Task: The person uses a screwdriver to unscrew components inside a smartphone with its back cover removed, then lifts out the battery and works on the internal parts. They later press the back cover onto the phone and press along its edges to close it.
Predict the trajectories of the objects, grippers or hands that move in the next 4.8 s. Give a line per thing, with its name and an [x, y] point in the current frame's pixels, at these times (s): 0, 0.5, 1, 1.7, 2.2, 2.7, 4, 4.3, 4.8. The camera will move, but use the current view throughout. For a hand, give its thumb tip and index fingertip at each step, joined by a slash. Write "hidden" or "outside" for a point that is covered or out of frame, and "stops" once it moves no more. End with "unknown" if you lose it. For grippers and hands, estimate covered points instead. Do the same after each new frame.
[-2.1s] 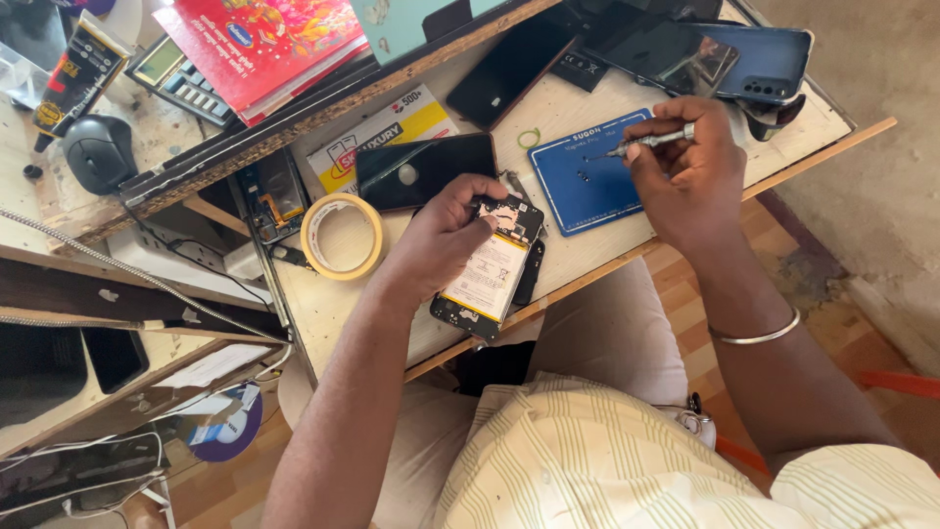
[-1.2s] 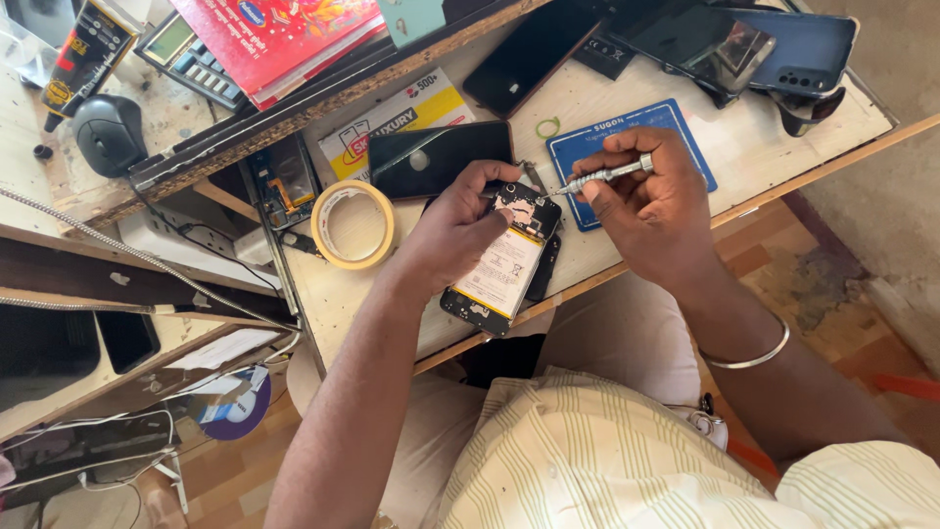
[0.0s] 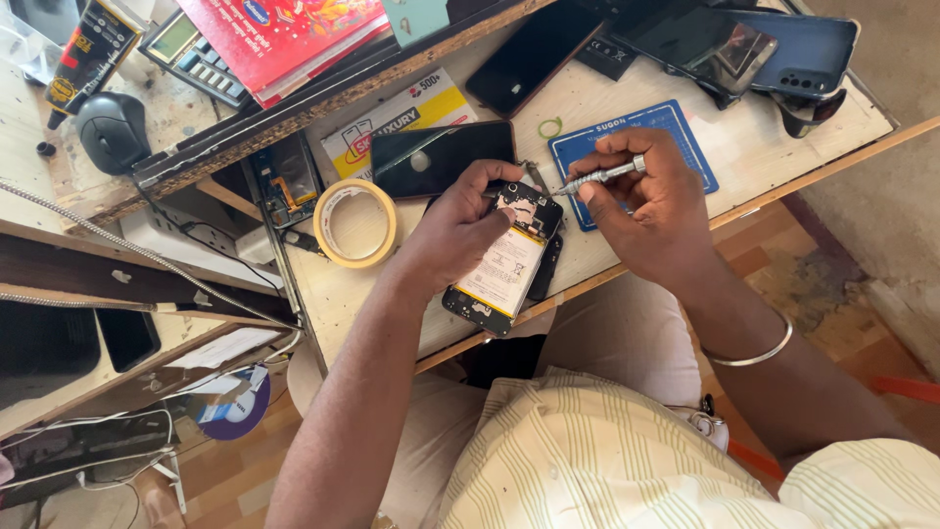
opened smartphone with exposed battery: [504, 260] [479, 270] [539, 240] [533, 234] [531, 243] [552, 232] [551, 235] [545, 236] [542, 237]
silver precision screwdriver: [599, 178] [570, 186] [641, 153] [619, 152] [606, 156] [650, 137] hidden hidden hidden
left hand: [515, 216]/[521, 176] [489, 227]/[496, 187] [549, 197]/[555, 160] [544, 191]/[550, 155] [543, 201]/[551, 159] [565, 188]/[573, 149] [568, 185]/[574, 145] [558, 189]/[566, 151] [558, 191]/[564, 152]
right hand: [586, 190]/[606, 145] [556, 201]/[573, 155] [624, 166]/[646, 121] [599, 169]/[618, 129] [583, 166]/[601, 114] [617, 154]/[634, 96] [726, 45]/outside [724, 53]/outside [718, 45]/[765, 10]

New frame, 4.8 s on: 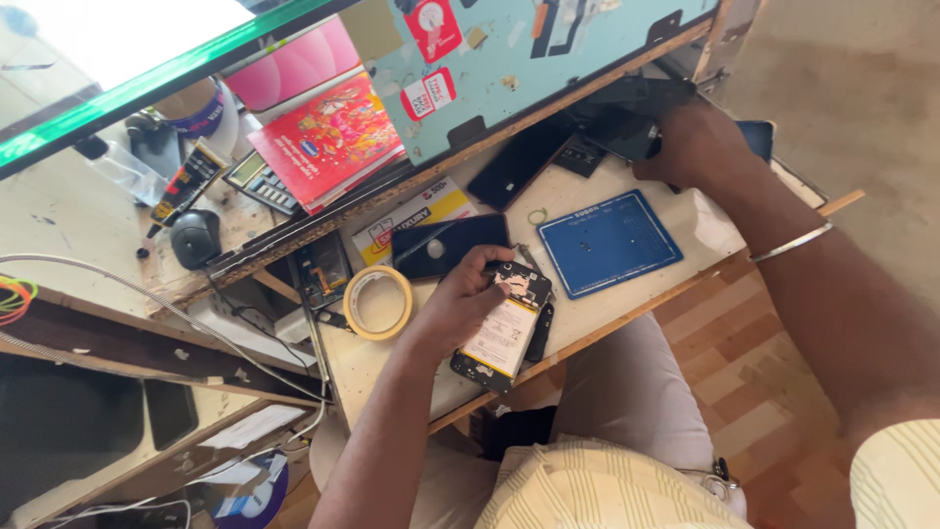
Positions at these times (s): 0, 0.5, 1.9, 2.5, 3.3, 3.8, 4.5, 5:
silver precision screwdriver: hidden hidden [657, 135] [644, 119] hidden hidden hidden [644, 138]
right hand: [626, 171]/[657, 146] [618, 173]/[660, 162] [619, 168]/[656, 133] [623, 131]/[605, 109] [622, 174]/[652, 147] [617, 163]/[642, 133] [619, 163]/[645, 125] [616, 166]/[656, 164]

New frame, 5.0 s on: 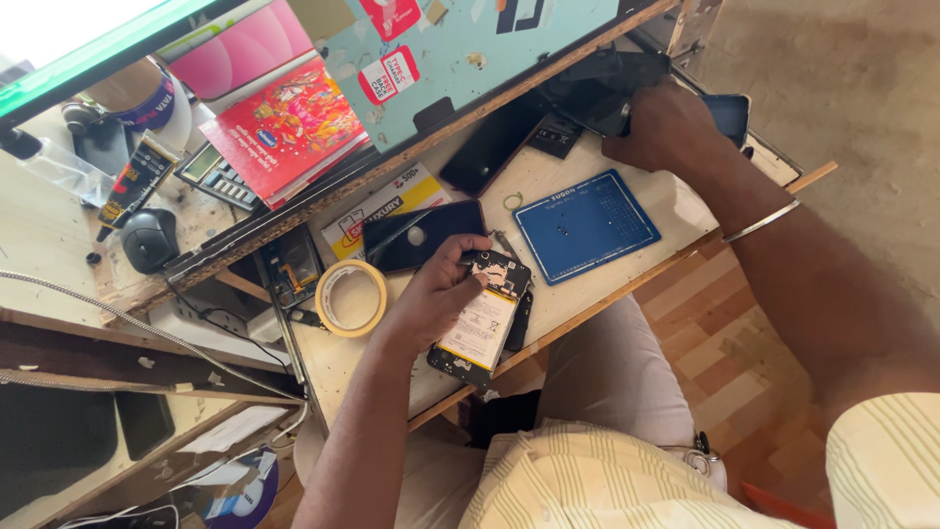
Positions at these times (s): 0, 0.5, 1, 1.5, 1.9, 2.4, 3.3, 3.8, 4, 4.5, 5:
silver precision screwdriver: [624, 113] [634, 92] [654, 119] [653, 94] [621, 95] [589, 88] [628, 138] [607, 188] [603, 193] [593, 198] [590, 200]
right hand: [596, 144]/[637, 140] [629, 105]/[602, 61] [652, 132]/[630, 108] [646, 104]/[625, 90] [610, 95]/[587, 83] [575, 81]/[554, 74] [626, 103]/[603, 140] [596, 185]/[615, 155] [592, 187]/[607, 161] [580, 195]/[594, 169] [580, 197]/[593, 172]

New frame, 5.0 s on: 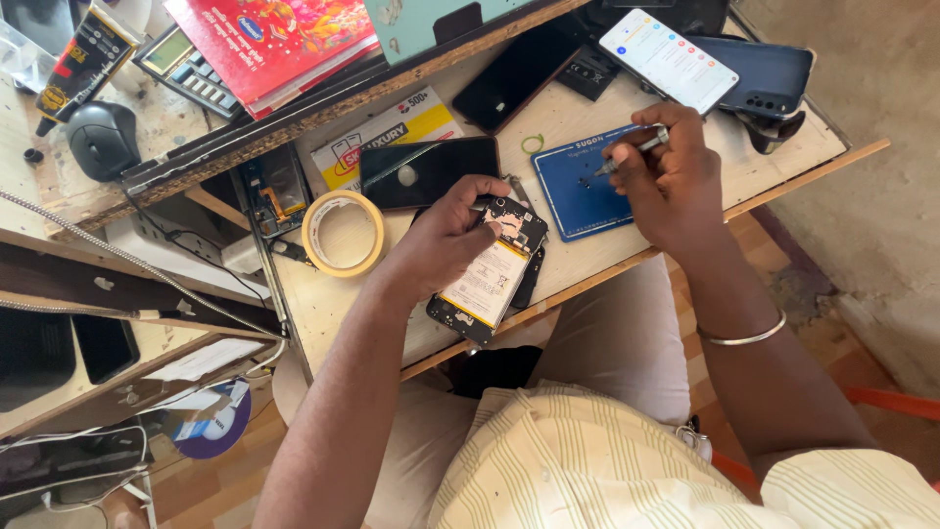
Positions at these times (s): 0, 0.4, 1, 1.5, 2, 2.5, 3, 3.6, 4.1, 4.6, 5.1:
opened smartphone with exposed battery: [488, 272] [486, 272] [487, 271] [487, 271] [487, 270] [485, 269] [473, 250] [462, 236] [464, 223] [459, 212] [463, 220]
silver precision screwdriver: [632, 153] [628, 154] [587, 170] [564, 179] [588, 169] [587, 211] [591, 183] [562, 153] [487, 103] [489, 110] [479, 125]
left hand: [502, 229]/[511, 192] [502, 231]/[511, 194] [500, 230]/[510, 193] [498, 233]/[510, 194] [498, 230]/[508, 194] [497, 227]/[508, 189] [479, 182]/[462, 171] [442, 165]/[423, 162] [429, 159]/[413, 158] [426, 153]/[409, 156] [441, 158]/[421, 160]
right hand: [621, 148]/[641, 119] [625, 147]/[644, 117] [580, 189]/[582, 170] [578, 190]/[578, 182] [584, 184]/[582, 179] [567, 226]/[572, 221] [566, 205]/[566, 205] [525, 185]/[529, 181] [472, 148]/[469, 137] [465, 150]/[461, 142] [460, 160]/[464, 160]

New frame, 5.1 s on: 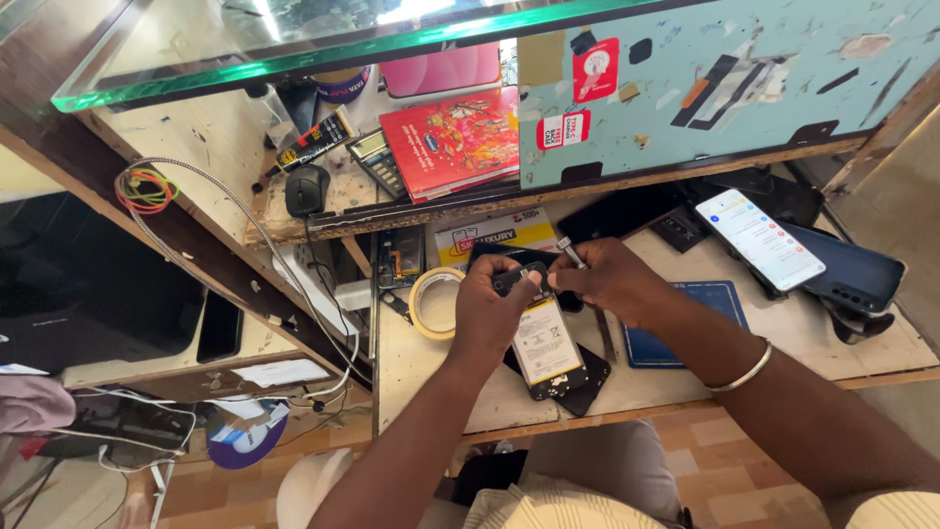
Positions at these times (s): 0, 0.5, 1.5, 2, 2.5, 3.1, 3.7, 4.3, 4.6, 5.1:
left hand: [536, 276]/[519, 272] [537, 280]/[520, 268] [539, 280]/[528, 267] [543, 280]/[531, 265] [540, 277]/[529, 260] [545, 281]/[529, 258] [543, 284]/[532, 268] stops
right hand: [550, 280]/[553, 281] [553, 280]/[556, 286] [569, 281]/[564, 272] [568, 277]/[566, 270] [559, 275]/[558, 263] [565, 275]/[568, 266] [565, 267]/[567, 265] [584, 260]/[601, 235] [582, 259]/[601, 236] [571, 260]/[589, 241]

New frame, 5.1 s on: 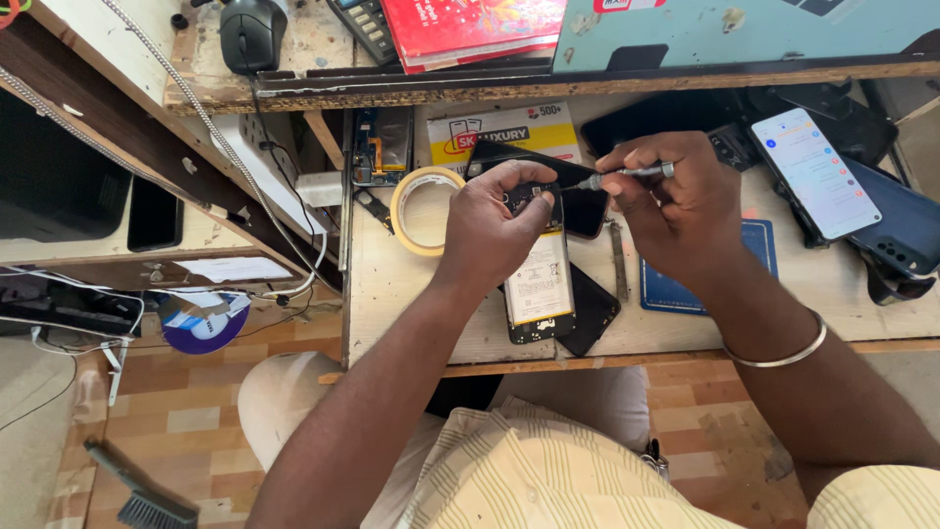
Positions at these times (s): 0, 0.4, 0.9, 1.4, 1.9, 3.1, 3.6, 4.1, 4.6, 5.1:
opened smartphone with exposed battery: [536, 263] [538, 267] [540, 267] [543, 273] [542, 268] [531, 285] [529, 282] [542, 281] stops
silver precision screwdriver: [623, 176] [605, 178] [596, 156] [607, 173] [605, 167] hidden [704, 207] [696, 185] [698, 195] [699, 196]
blue magnetic screw mat: [707, 267] [707, 267] [707, 267] [707, 267] [707, 267] [716, 271] [674, 236] [680, 228] stops
left hand: [550, 199]/[555, 182] [548, 198]/[552, 180] [552, 203]/[553, 184] [556, 204]/[556, 189] [553, 203]/[555, 188] [548, 214]/[536, 179] [546, 214]/[533, 181] [556, 216]/[540, 184] stops
right hand: [606, 179]/[636, 155] [579, 200]/[597, 154] [577, 190]/[576, 139] [596, 196]/[593, 145] [594, 195]/[600, 132] [739, 325]/[724, 200] [677, 298]/[699, 196] [682, 208]/[673, 193] [690, 218]/[683, 202] [695, 215]/[675, 196]

